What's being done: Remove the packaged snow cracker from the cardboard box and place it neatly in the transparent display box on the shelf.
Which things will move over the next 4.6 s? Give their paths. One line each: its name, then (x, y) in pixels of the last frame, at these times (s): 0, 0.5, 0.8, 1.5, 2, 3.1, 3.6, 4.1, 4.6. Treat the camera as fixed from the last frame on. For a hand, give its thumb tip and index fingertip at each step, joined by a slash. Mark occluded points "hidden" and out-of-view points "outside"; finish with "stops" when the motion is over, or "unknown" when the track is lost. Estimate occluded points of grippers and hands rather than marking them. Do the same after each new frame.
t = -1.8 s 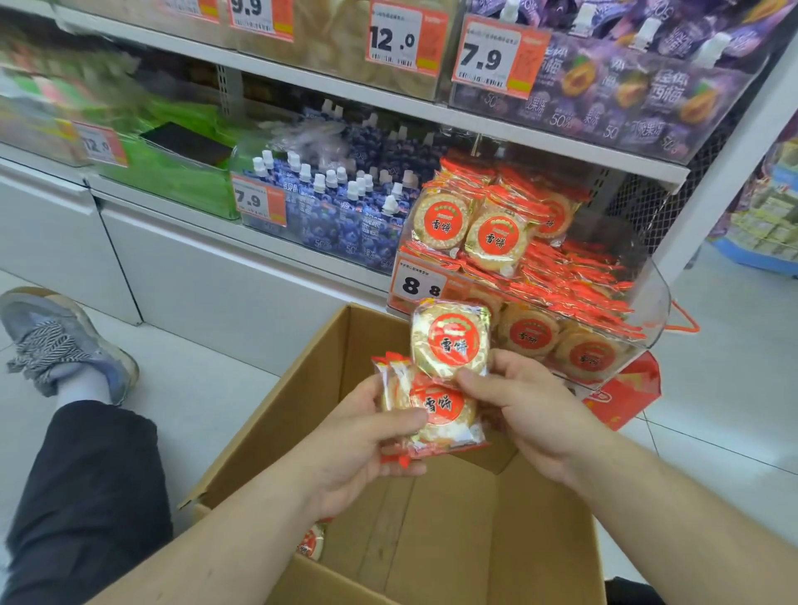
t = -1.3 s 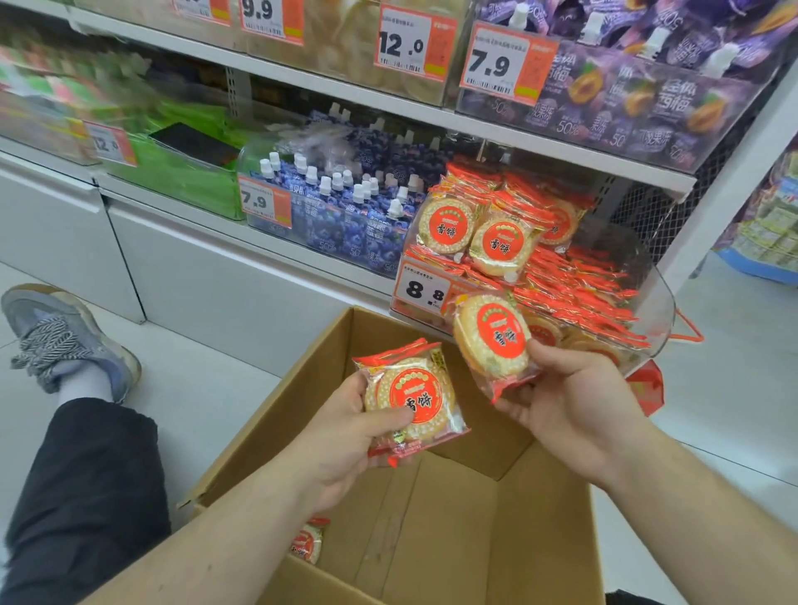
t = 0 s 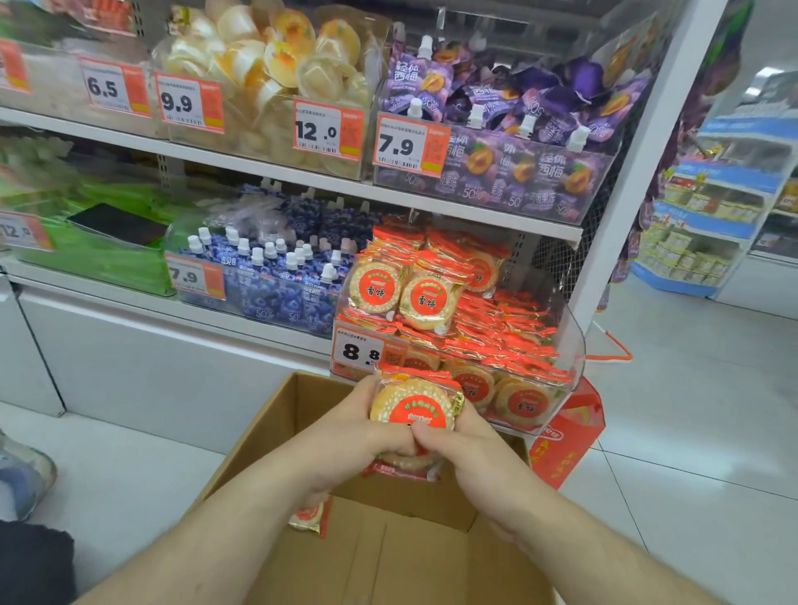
red-wrapped snow cracker pack: (415, 414) (443, 392) (517, 297) (485, 278) (485, 283) hidden hidden hidden hidden
red-wrapped snow cracker pack: (309, 511) (309, 511) (309, 511) (309, 511) (309, 511) (309, 511) (309, 511) (309, 511) (320, 499)
red-wrapped snow cracker pack: hidden hidden hidden hidden hidden outside outside (290, 541) (293, 568)
left hand: (417, 455)/(417, 392) (446, 426)/(446, 370) (422, 348)/(419, 325) (432, 350)/(424, 347) (432, 345)/(428, 334) (301, 493)/(306, 486) (301, 484)/(306, 478) (285, 465)/(294, 469) (287, 476)/(297, 476)
right hand: (408, 429)/(406, 389) (434, 408)/(452, 337) (512, 303)/(533, 268) (479, 282)/(497, 274) (478, 303)/(499, 293) outside outside (278, 555)/(285, 539) (291, 560)/(296, 546)

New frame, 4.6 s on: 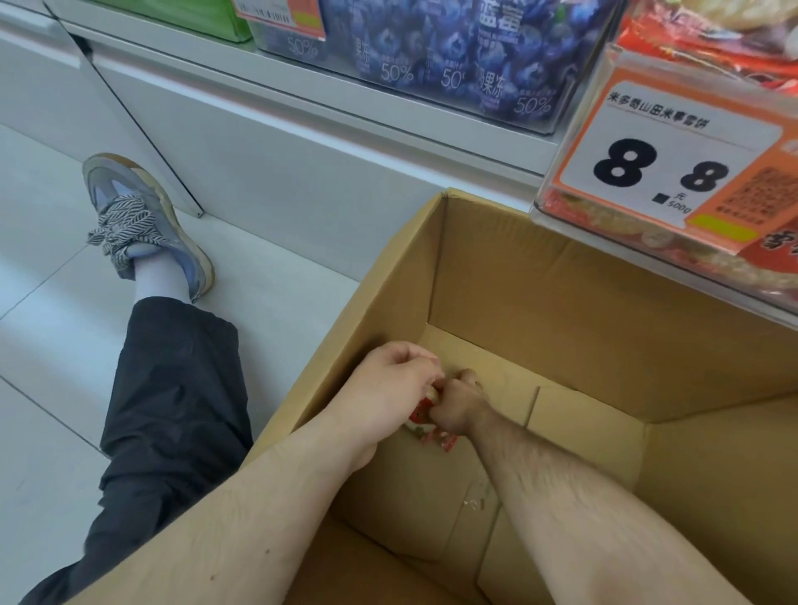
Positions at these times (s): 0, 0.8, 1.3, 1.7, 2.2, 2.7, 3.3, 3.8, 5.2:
red-wrapped snow cracker pack: (465, 361) (509, 363) (521, 376) (534, 365) (519, 392) (527, 422) (567, 472) (526, 459) hidden
red-wrapped snow cracker pack: hidden (584, 530) outside hidden outside outside (784, 597) (722, 563) hidden
red-wrapped snow cracker pack: (428, 418) (568, 445) hidden hidden hidden hidden outside outside hidden
left hand: (433, 360)/(447, 362) (499, 376)/(500, 379) (496, 425)/(547, 418) (544, 442)/(567, 407) (590, 469)/(547, 400) (646, 532)/(631, 485) outside/(766, 469) outside/(767, 470) unknown
right hand: (427, 414)/(431, 394) (562, 484)/(552, 452) unknown

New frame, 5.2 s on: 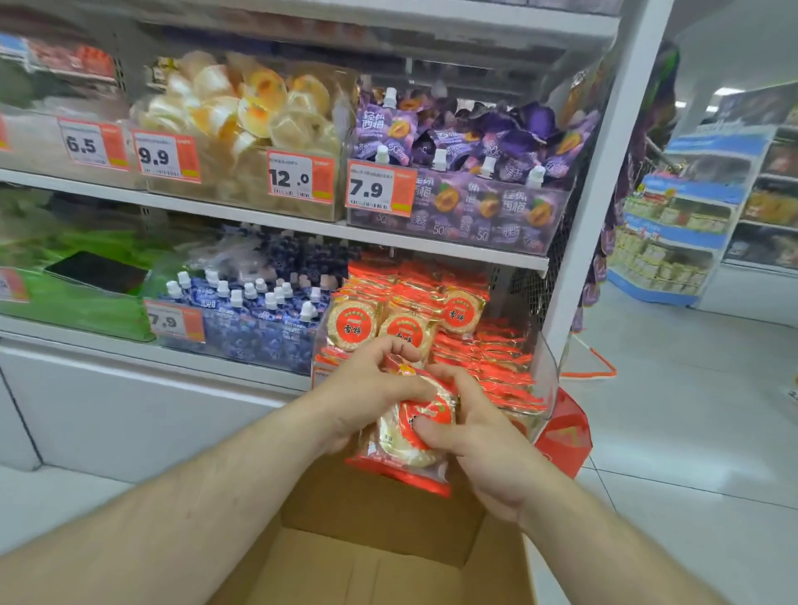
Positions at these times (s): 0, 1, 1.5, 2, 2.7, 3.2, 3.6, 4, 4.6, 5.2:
red-wrapped snow cracker pack: (414, 424) (458, 317) (458, 326) (441, 321) (461, 318) (457, 331) stops
left hand: (442, 391)/(427, 359) (347, 355)/(337, 339) (347, 356)/(338, 342) (346, 359)/(337, 343) (350, 352)/(322, 336) (398, 330)/(369, 280) (400, 331)/(370, 281) (398, 332)/(366, 284) (399, 332)/(367, 291) (399, 332)/(366, 294)
right hand: (410, 431)/(413, 371) (445, 337)/(478, 290) (453, 323)/(485, 287) (414, 309)/(416, 289) (403, 320)/(417, 288) (449, 295)/(473, 275) (423, 294)/(449, 273) (341, 248)/(355, 282) (370, 247)/(390, 270) (442, 252)/(456, 269)

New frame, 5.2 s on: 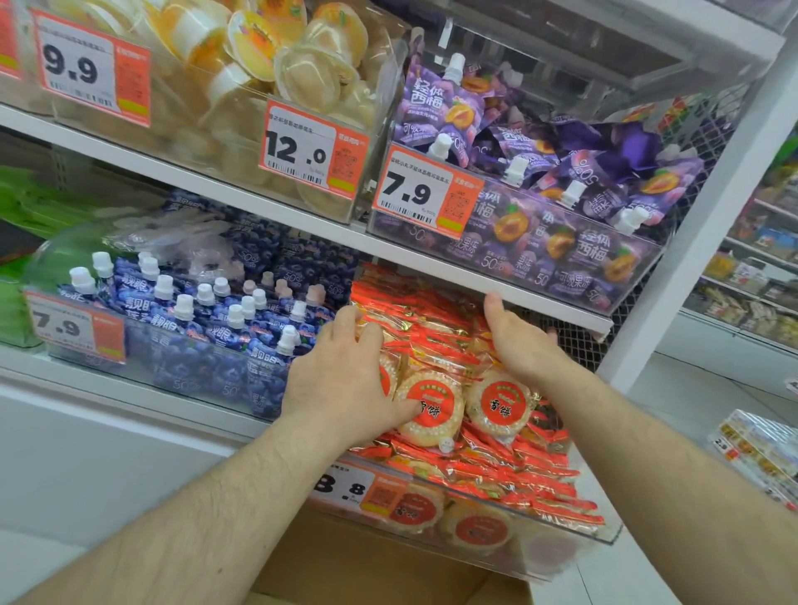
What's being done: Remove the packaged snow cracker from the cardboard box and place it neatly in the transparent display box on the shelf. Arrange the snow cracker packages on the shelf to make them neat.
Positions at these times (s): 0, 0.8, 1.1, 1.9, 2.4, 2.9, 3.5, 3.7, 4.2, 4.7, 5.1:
transparent display box of snow crackers: (455, 455) (455, 455) (455, 455) (455, 455) (455, 464) (454, 429) (444, 404) (447, 403) (455, 407) stops
red-wrapped snow cracker pack: (501, 403) (492, 401) (491, 399) (486, 353) stops
left hand: (426, 401)/(379, 334) (426, 401)/(377, 335) (426, 398)/(379, 332) (427, 396)/(376, 330) (427, 395)/(376, 325) (417, 369)/(373, 304) (397, 395)/(365, 331) (399, 398)/(370, 336) (393, 536)/(389, 462) outside outside
right hand: (490, 295)/(490, 312) (513, 348)/(524, 335) (510, 338)/(527, 328) (492, 426)/(518, 420) (491, 465)/(514, 458) (487, 470)/(502, 464) (471, 426)/(484, 426) (472, 431)/(485, 430) (460, 565)/(457, 499) outside outside

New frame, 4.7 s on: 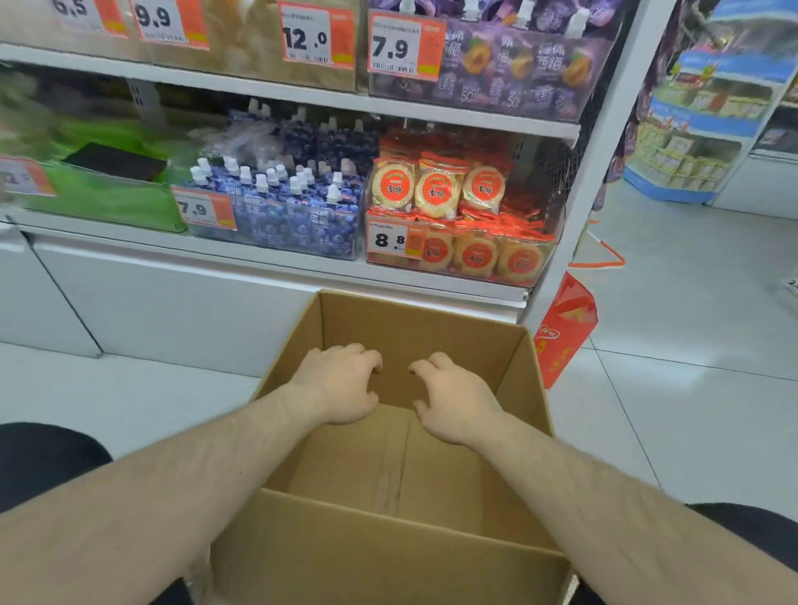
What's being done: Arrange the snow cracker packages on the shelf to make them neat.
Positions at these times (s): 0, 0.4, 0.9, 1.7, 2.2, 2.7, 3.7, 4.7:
brown cardboard box: (399, 455) (399, 455) (398, 445) outside hidden hidden hidden hidden
left hand: (376, 388)/(382, 362) (374, 399)/(379, 389) (364, 528)/(369, 502) outside unknown
right hand: (414, 398)/(408, 361) (404, 416)/(398, 404) (403, 551)/(419, 515) outside unknown

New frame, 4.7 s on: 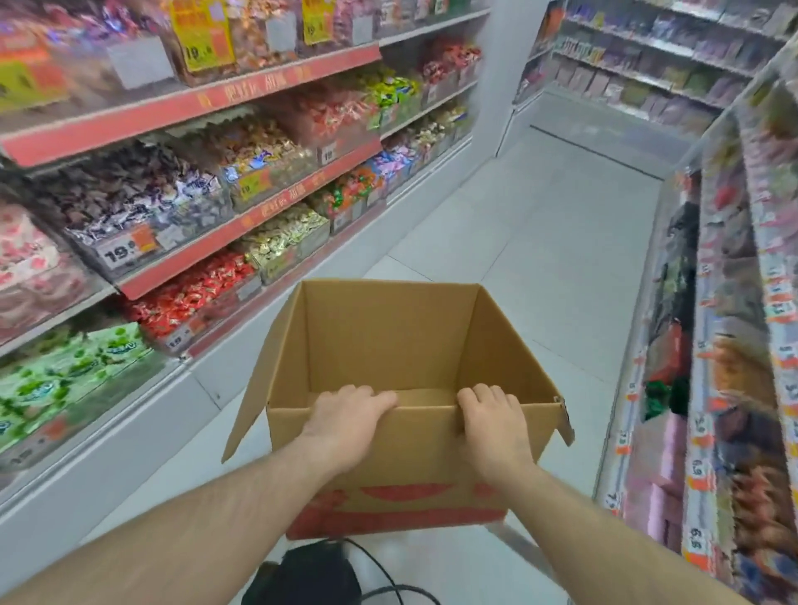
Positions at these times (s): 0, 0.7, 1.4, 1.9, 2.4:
brown cardboard box: (401, 399) (383, 267) (387, 280) (353, 304) (351, 307)
left hand: (358, 413)/(396, 400) (364, 284)/(382, 272) (397, 314)/(394, 298) (378, 346)/(379, 332) (379, 345)/(371, 330)
right hand: (472, 423)/(459, 402) (429, 263)/(417, 260) (435, 282)/(421, 282) (416, 315)/(405, 316) (402, 321)/(390, 319)

